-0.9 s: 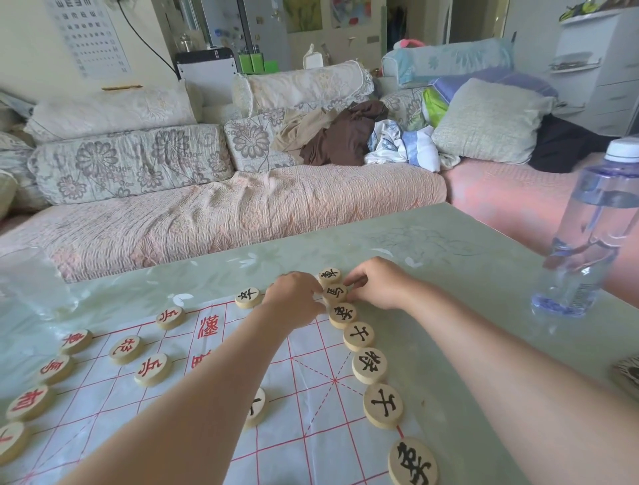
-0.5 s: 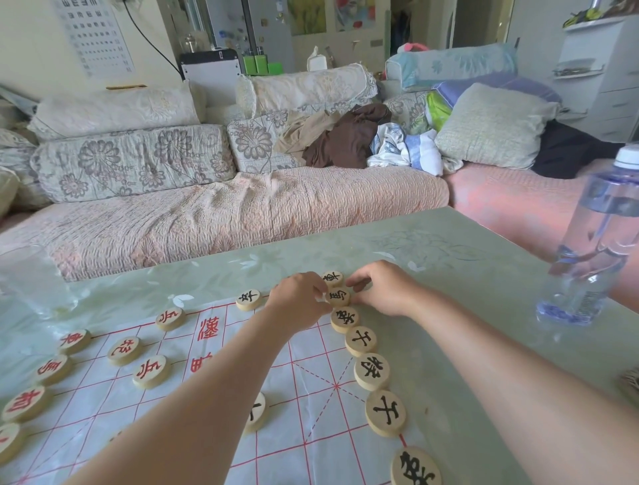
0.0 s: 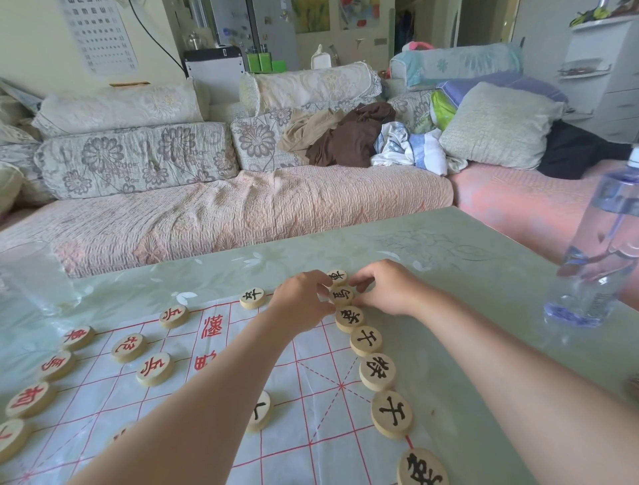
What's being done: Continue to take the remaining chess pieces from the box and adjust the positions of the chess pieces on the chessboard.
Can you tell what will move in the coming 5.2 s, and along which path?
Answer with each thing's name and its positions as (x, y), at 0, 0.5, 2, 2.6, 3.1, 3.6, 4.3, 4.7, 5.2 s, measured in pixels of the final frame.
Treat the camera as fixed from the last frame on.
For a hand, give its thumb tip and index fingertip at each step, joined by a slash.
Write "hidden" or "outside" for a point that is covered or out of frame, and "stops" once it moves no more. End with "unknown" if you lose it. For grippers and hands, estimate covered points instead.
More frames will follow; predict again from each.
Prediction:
left hand: (336, 304)/(331, 281) (329, 303)/(329, 284) (337, 325)/(339, 310) (349, 351)/(355, 334) (342, 355)/(351, 344) (343, 377)/(363, 364) (339, 377)/(356, 358) (348, 374)/(359, 351) (359, 384)/(364, 363)
right hand: (348, 301)/(344, 282) (359, 302)/(357, 292) (374, 311)/(365, 302) (376, 342)/(364, 323) (402, 336)/(391, 327) (400, 363)/(389, 358) (390, 370)/(382, 356) (386, 375)/(374, 353) (377, 382)/(369, 357)

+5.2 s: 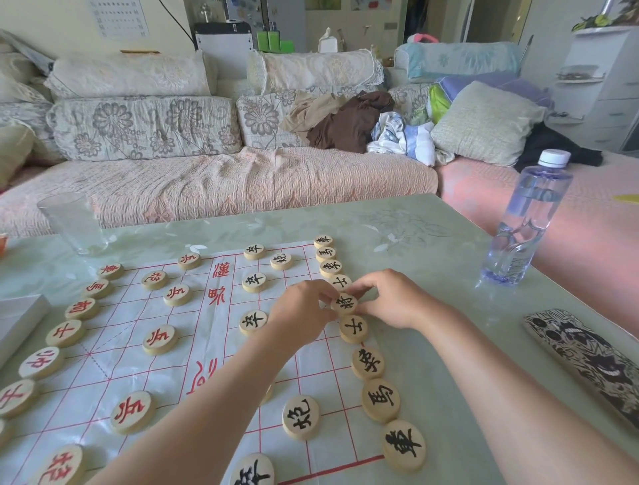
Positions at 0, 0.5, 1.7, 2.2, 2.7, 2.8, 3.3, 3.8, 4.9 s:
left hand: (332, 311)/(337, 297) (329, 322)/(337, 311) (351, 355)/(367, 344) (342, 367)/(359, 346) (364, 371)/(360, 342) (363, 371)/(360, 342) (352, 370)/(356, 343) (368, 407)/(374, 384) (401, 463)/(395, 422)
right hand: (345, 309)/(342, 293) (366, 318)/(362, 308) (376, 348)/(382, 343) (367, 363)/(371, 347) (376, 364)/(371, 346) (377, 363)/(371, 342) (389, 359)/(378, 340) (402, 402)/(389, 378) (413, 477)/(410, 432)

